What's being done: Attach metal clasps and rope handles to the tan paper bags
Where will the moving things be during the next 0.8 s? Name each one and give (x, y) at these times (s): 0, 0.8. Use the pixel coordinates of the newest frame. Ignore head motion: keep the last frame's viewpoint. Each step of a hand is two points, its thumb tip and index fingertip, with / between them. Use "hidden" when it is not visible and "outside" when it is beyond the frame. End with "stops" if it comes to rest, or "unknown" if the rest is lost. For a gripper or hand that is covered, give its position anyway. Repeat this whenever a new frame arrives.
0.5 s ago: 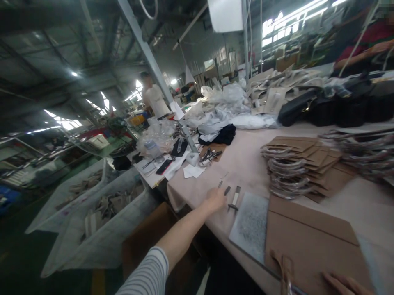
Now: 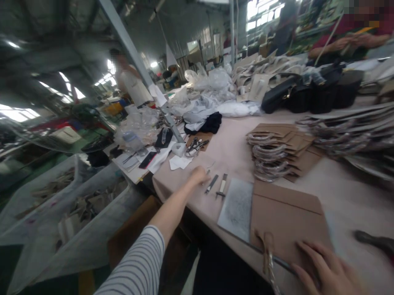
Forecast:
thin metal punch: (206, 172) (251, 199)
left hand: (208, 180)/(204, 178) (259, 205)/(254, 207)

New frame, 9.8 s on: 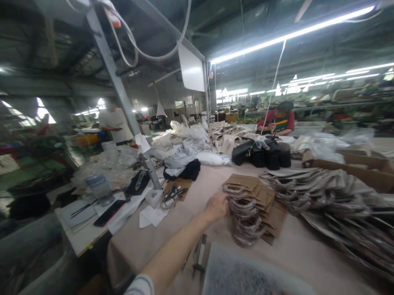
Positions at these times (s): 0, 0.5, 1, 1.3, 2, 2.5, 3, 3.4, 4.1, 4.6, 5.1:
tan bag panel with handle and metal clasp: (241, 185) (251, 203) (268, 236) outside outside stops
metal punch with crossbar: (201, 256) (201, 256) (201, 256) (201, 256) (201, 256) (201, 256) (201, 256) (200, 251) (230, 294) (235, 294) outside

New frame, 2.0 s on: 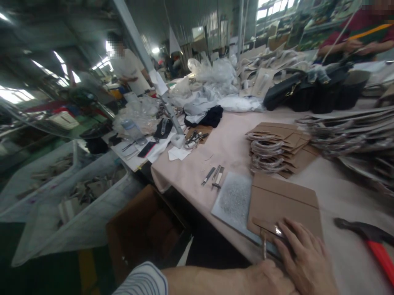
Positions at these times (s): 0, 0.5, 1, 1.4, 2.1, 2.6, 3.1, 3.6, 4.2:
metal punch with crossbar: (219, 178) (219, 178) (219, 178) (220, 177) (243, 200) (247, 200) (247, 201) (250, 207) (249, 205)
left hand: outside (231, 197)/(231, 199) (219, 178)/(215, 179) (218, 185)/(216, 182) (252, 215)/(248, 203) (257, 213)/(254, 208) (257, 212)/(252, 208) (259, 218)/(255, 213) (258, 214)/(254, 211)

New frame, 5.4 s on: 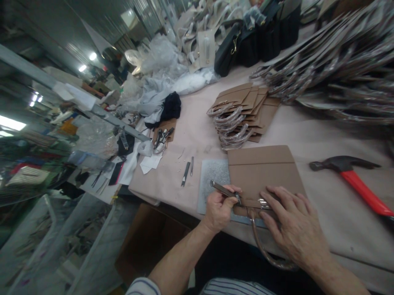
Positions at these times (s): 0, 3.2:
metal punch with crossbar: (225, 191) (220, 205)
left hand: (236, 196)/(233, 192) (234, 222)/(231, 211)

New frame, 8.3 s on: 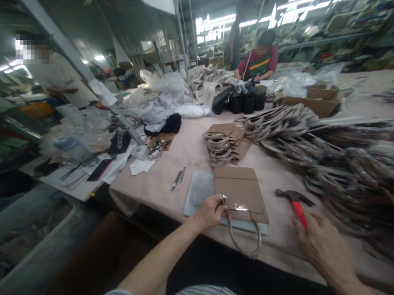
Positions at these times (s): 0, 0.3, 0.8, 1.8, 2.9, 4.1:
metal punch with crossbar: (224, 201) (225, 203) (213, 185) (246, 189) (249, 195) (255, 201)
left hand: (224, 207)/(227, 203) (225, 209)/(230, 207) (225, 190)/(223, 190) (256, 195)/(256, 197) (253, 203)/(257, 201) (257, 209)/(259, 208)

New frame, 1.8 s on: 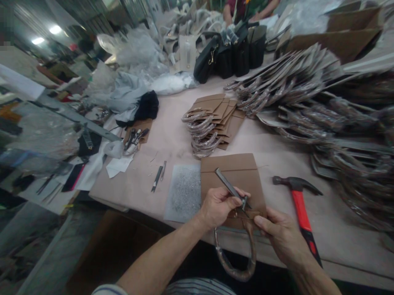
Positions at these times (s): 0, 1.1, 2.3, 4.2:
tan bag panel with handle and metal clasp: (231, 184) (224, 182) stops
metal punch with crossbar: (231, 188) (237, 191) (245, 197) (253, 200)
left hand: (243, 198)/(245, 196) (242, 201)/(247, 197) (248, 207)/(250, 205) (251, 209)/(250, 211)
right hand: (253, 216)/(250, 216) (256, 218)/(253, 194) (302, 244)/(306, 238) unknown

